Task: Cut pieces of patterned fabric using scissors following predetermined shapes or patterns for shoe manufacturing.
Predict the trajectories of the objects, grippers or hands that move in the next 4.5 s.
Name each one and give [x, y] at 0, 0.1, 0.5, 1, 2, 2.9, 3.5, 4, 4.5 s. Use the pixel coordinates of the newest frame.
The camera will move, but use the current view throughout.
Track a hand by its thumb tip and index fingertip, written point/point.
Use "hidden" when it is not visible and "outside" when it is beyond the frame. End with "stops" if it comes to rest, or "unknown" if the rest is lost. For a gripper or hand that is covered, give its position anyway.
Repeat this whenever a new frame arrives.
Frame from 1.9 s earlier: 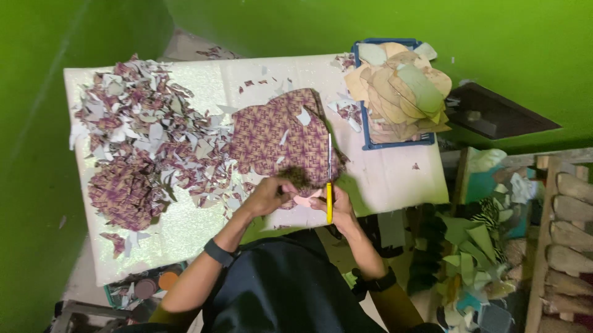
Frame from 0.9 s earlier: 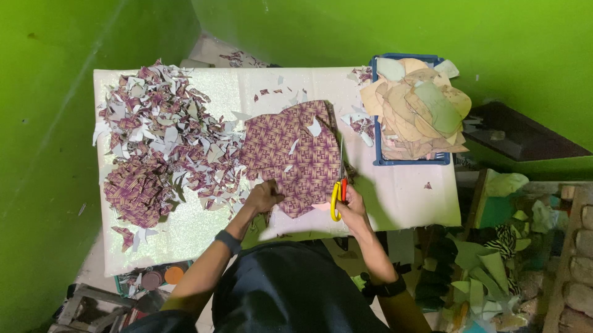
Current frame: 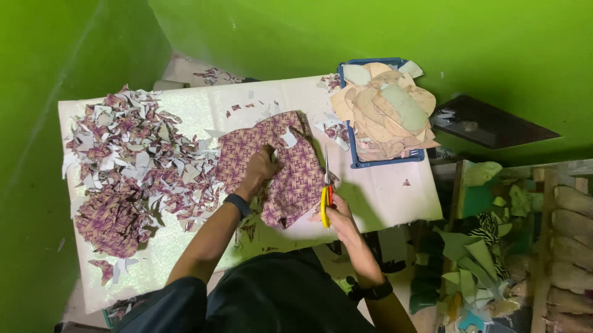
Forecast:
red and yellow scissors: [327, 187] [329, 183] [310, 166] [356, 161] [341, 233] [391, 173] [321, 163] [313, 167] [311, 168]
purple patterned fabric sheet: [276, 166] [280, 166] [273, 166] [261, 170] [275, 176] [272, 181] [281, 183] [281, 178] [279, 174]
small pink pattern template: [316, 216] [320, 212] hidden hidden hidden hidden hidden [279, 198] [280, 193]
left hand: [285, 162]/[270, 150] [284, 161]/[276, 156] [268, 159]/[271, 161] [174, 154]/[176, 160] [251, 173]/[262, 167] [244, 179]/[260, 180] [264, 176]/[281, 176] [262, 175]/[278, 180] [256, 175]/[270, 179]
right hand: [318, 207]/[320, 201] [318, 203]/[323, 200] [294, 192]/[305, 173] [337, 183]/[346, 174] [345, 241]/[338, 225] [374, 199]/[384, 184] [310, 192]/[317, 169] [291, 187]/[304, 176] [291, 187]/[301, 183]

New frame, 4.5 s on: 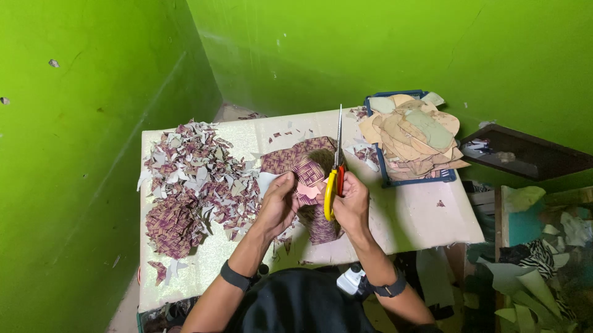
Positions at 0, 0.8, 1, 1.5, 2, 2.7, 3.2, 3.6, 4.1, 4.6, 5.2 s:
red and yellow scissors: [335, 168] [333, 171] [342, 172] [342, 171] [360, 163] [356, 166] [354, 168] [360, 168] [353, 169] [360, 171] [370, 174]
small pink pattern template: [309, 190] [309, 189] [307, 187] [305, 184] [312, 184] [317, 190] [319, 194] [321, 195] [320, 200] [323, 200] [335, 199]
left hand: [289, 173]/[301, 177] [307, 190]/[307, 177] [303, 186]/[304, 174] [303, 185]/[302, 173] [306, 185]/[306, 173] [311, 190]/[308, 181] [310, 190]/[308, 189] [313, 196]/[310, 194] [313, 199]/[309, 195] [316, 201]/[304, 186] [329, 200]/[318, 183]
right hand: [319, 185]/[327, 182] [321, 188]/[326, 182] [331, 184]/[331, 184] [330, 189]/[334, 188] [333, 184]/[343, 176] [325, 186]/[342, 175] [326, 190]/[342, 179] [331, 186]/[345, 181] [326, 190]/[341, 182] [330, 192]/[345, 185] [349, 192]/[359, 186]

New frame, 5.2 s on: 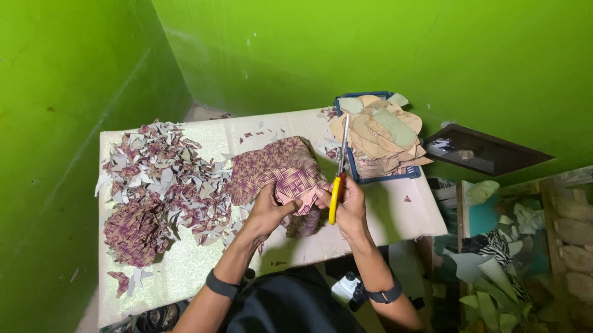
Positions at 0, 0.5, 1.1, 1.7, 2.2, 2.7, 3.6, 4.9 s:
red and yellow scissors: [340, 173] [357, 175] [346, 202] [356, 189] [366, 213] [374, 217] [388, 215] [375, 213]
purple patterned fabric sheet: [283, 176] [308, 167] [296, 164] [289, 167] [315, 184] [316, 186] [331, 185] [336, 183]
small pink pattern template: [306, 199] [320, 177] [307, 164] [310, 166] [334, 188] [332, 194] [347, 206] [349, 213]
left hand: [298, 200]/[289, 183] [321, 179]/[308, 162] [304, 168]/[284, 154] [314, 172]/[281, 164] [340, 194]/[314, 178] [337, 201]/[309, 186] [348, 212]/[319, 173] [341, 218]/[332, 200]
right hand: [319, 192]/[329, 186] [350, 186]/[353, 184] [358, 200]/[344, 222] [373, 185]/[348, 211] [386, 211]/[355, 233] [396, 218]/[367, 238] [414, 222]/[390, 232] [385, 222]/[389, 221]

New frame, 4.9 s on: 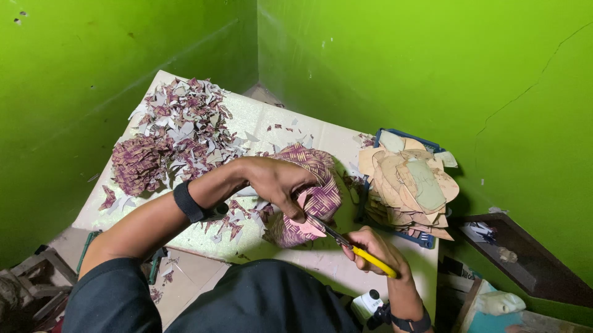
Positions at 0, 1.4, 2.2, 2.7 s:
red and yellow scissors: [345, 242] [341, 254] [323, 243] [280, 205]
purple patterned fabric sheet: [310, 190] [314, 192] [300, 179] [282, 169]
small pink pattern template: [309, 225] [328, 233] [321, 225] [274, 196]
left hand: [298, 225]/[300, 205] [319, 240]/[321, 214] [317, 229]/[323, 202] [266, 199]/[278, 173]
right hand: [350, 256]/[355, 258] [343, 273]/[341, 269] [338, 260]/[319, 253] [281, 212]/[279, 224]

